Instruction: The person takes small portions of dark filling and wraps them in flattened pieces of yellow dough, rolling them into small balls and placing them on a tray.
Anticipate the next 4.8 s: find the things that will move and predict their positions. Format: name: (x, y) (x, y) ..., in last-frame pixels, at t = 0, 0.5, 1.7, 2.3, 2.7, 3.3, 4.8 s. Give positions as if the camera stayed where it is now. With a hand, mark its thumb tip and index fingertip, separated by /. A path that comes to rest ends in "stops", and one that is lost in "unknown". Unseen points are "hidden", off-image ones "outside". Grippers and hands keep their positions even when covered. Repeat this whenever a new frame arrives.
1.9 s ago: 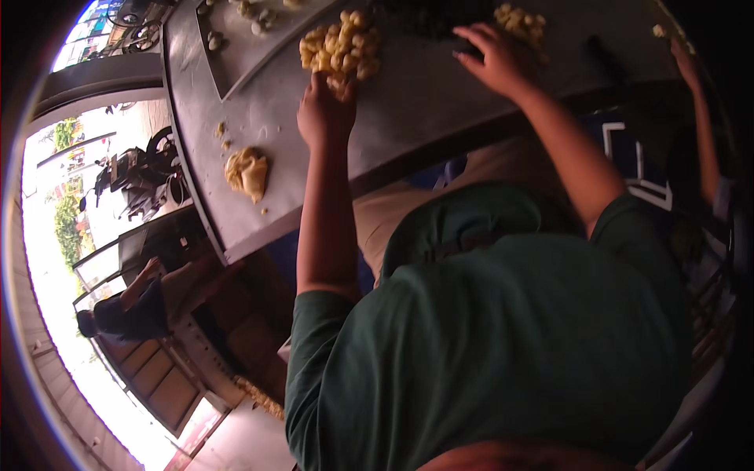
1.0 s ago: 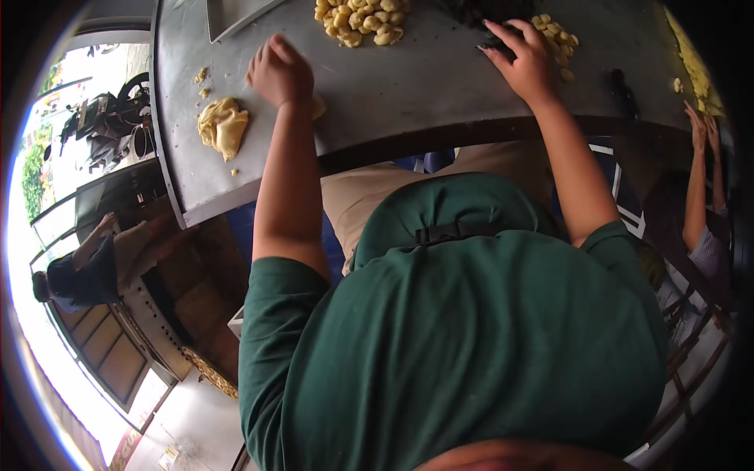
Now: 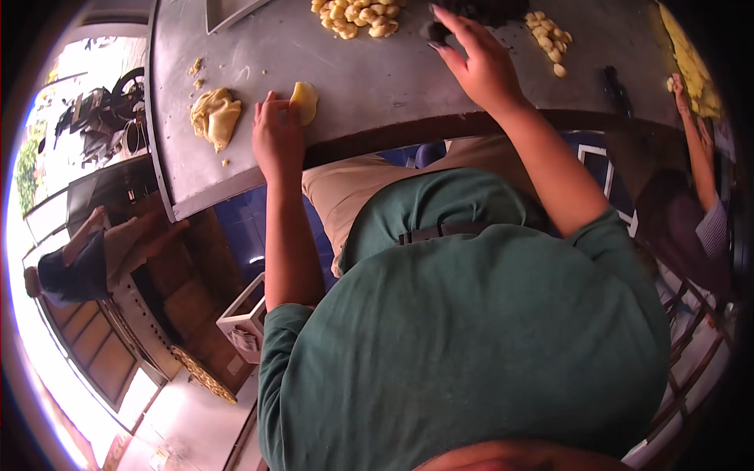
yellow dough piece: (303, 102) (392, 71) (393, 80) (401, 71) (407, 63) (400, 87) hidden
dark filling portion: (437, 33) (398, 71) (396, 82) hidden hidden hidden hidden
left hand: (288, 106)/(274, 100) (354, 75)/(376, 56) (408, 95)/(394, 69) (428, 64)/(426, 50) (384, 41)/(356, 5) (400, 58)/(328, 10) (347, 71)/(349, 44)
right hand: (437, 47)/(431, 25) (409, 79)/(397, 58) (409, 89)/(396, 74) (439, 45)/(412, 46) (410, 68)/(398, 53) (392, 92)/(392, 68) (488, 56)/(474, 40)

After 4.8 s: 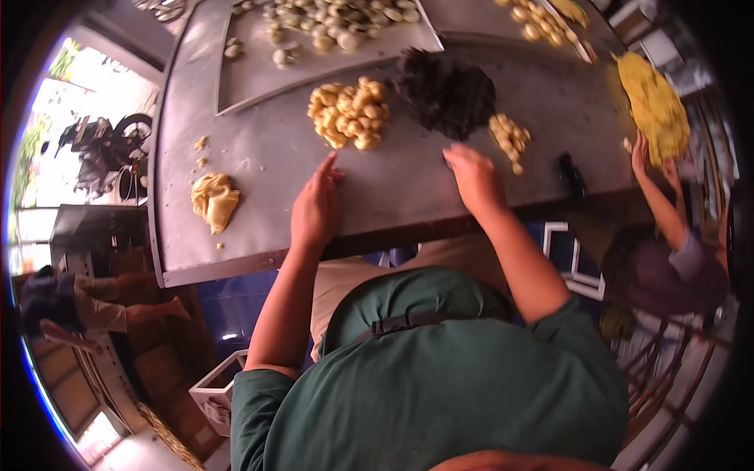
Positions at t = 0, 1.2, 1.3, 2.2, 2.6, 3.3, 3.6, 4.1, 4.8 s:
yellow dough piece: hidden hidden hidden hidden hidden (315, 134) (337, 174) (325, 184) (309, 197)
dark filling portion: hidden hidden hidden (464, 138) (457, 135) (459, 135) (463, 136) (374, 183) (430, 154)
left hand: (335, 177)/(338, 152) (326, 178)/(334, 153) (324, 177)/(330, 152) (309, 204)/(300, 186) (327, 127)/(315, 108) (316, 137)/(311, 133) (343, 181)/(337, 171) (312, 197)/(309, 190) (299, 139)/(297, 145)
right hand: (455, 161)/(445, 147) (457, 160)/(451, 141) (453, 150)/(445, 129) (452, 141)/(458, 121) (450, 140)/(461, 121) (449, 140)/(459, 122) (452, 140)/(462, 123) (381, 183)/(372, 161) (425, 156)/(425, 132)

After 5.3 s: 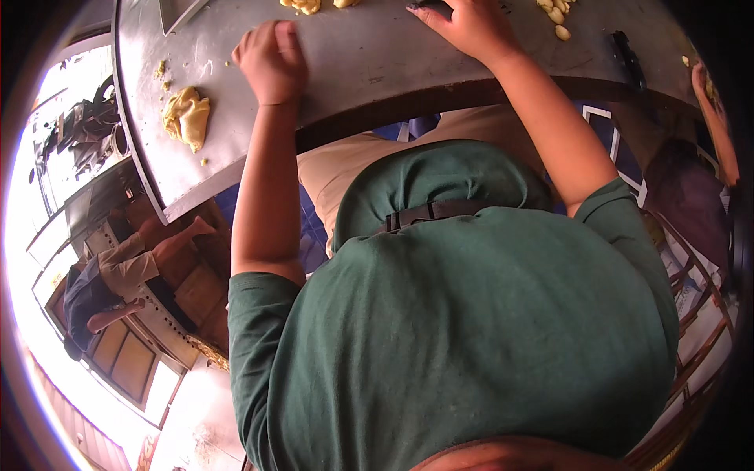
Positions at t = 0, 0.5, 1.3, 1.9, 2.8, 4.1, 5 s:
yellow dough piece: (286, 84) (282, 87) (340, 95) (347, 73) (331, 78) hidden hidden
dark filling portion: (434, 6) (405, 32) (350, 93) (369, 69) hidden hidden hidden
left hand: (293, 24)/(286, 30) (270, 88)/(259, 87) (369, 105)/(364, 80) (376, 95)/(357, 65) (375, 61)/(366, 50) (270, 68)/(226, 57) (269, 68)/(268, 46)
right hand: (424, 7)/outside (430, 5)/outside (374, 97)/(355, 88) (374, 88)/(352, 73) (358, 40)/(345, 17) outside outside

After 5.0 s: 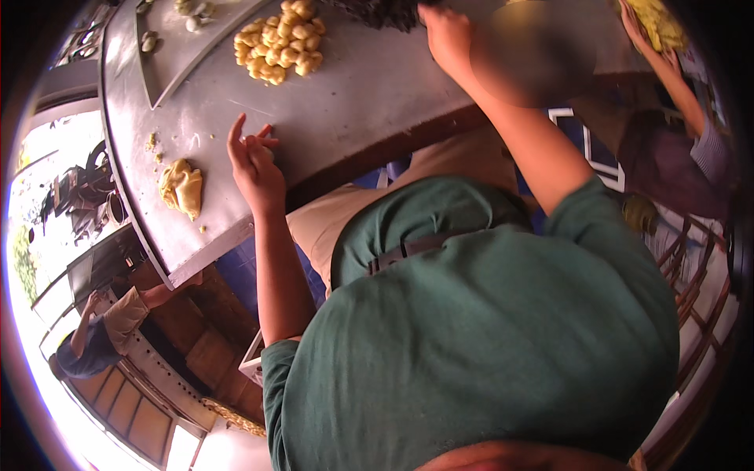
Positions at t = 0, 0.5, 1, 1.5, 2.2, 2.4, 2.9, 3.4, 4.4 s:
left hand: (247, 141)/(243, 120) (248, 145)/(246, 124) (247, 143)/(244, 122) (248, 153)/(228, 132) (239, 158)/(224, 142) (222, 77)/(205, 61) (276, 63)/(259, 55) (259, 60)/(255, 55) (283, 133)/(261, 129)
right hand: (424, 29)/(419, 15) (426, 22)/(423, 13) (409, 27)/(388, 10) (432, 47)/(420, 27) (423, 47)/(419, 25) (423, 45)/(420, 21) (399, 33)/(382, 17) (421, 42)/(406, 25) (424, 41)/(415, 26)

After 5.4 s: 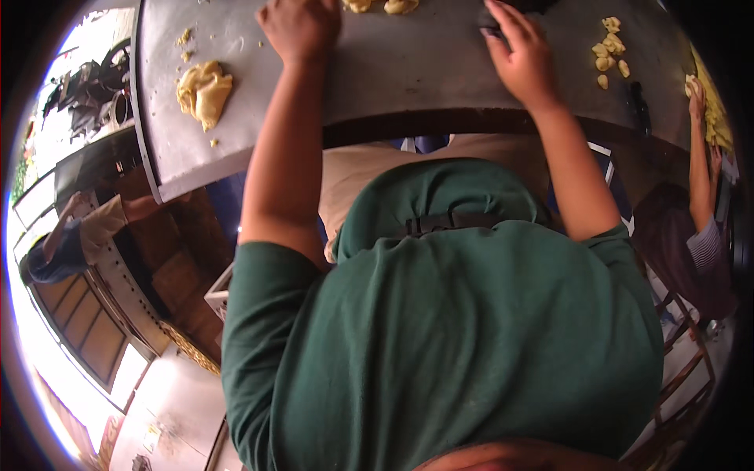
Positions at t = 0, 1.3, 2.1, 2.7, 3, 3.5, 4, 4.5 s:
yellow dough piece: hidden (300, 83) (393, 81) (387, 81) (389, 78) (393, 69) (403, 68) (414, 40)
dark filling portion: (492, 31) hidden (399, 91) (392, 77) (395, 75) (398, 64) hidden hidden
left hand: outside (291, 73)/(280, 73) (399, 83)/(401, 63) (414, 99)/(404, 68) (408, 91)/(403, 66) (415, 92)/(404, 52) (424, 69)/(420, 57) (390, 21)/outside
right hand: (481, 30)/(476, 3) (493, 31)/(491, 5) (424, 96)/(410, 75) (411, 88)/(396, 71) (411, 87)/(394, 74) (415, 83)/(399, 68) (427, 42)/(423, 7) (421, 47)/(406, 40)

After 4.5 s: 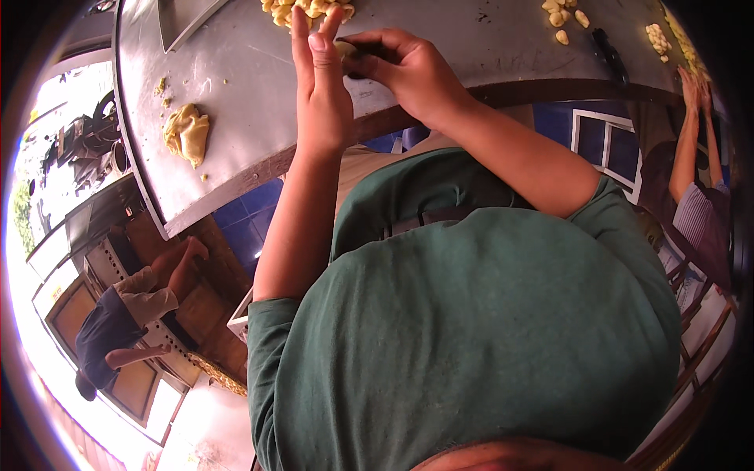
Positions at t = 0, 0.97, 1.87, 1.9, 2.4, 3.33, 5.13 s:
dark filling portion: hidden (473, 6) (457, 3) (456, 2) outside hidden hidden
left hand: (312, 41)/(296, 14) (300, 66)/(291, 50) outside outside (266, 83)/(263, 65) (316, 84)/(301, 79) (313, 79)/(306, 66)
right hand: (350, 56)/(339, 52) outside (440, 2)/outside (442, 2)/outside outside outside (452, 2)/outside

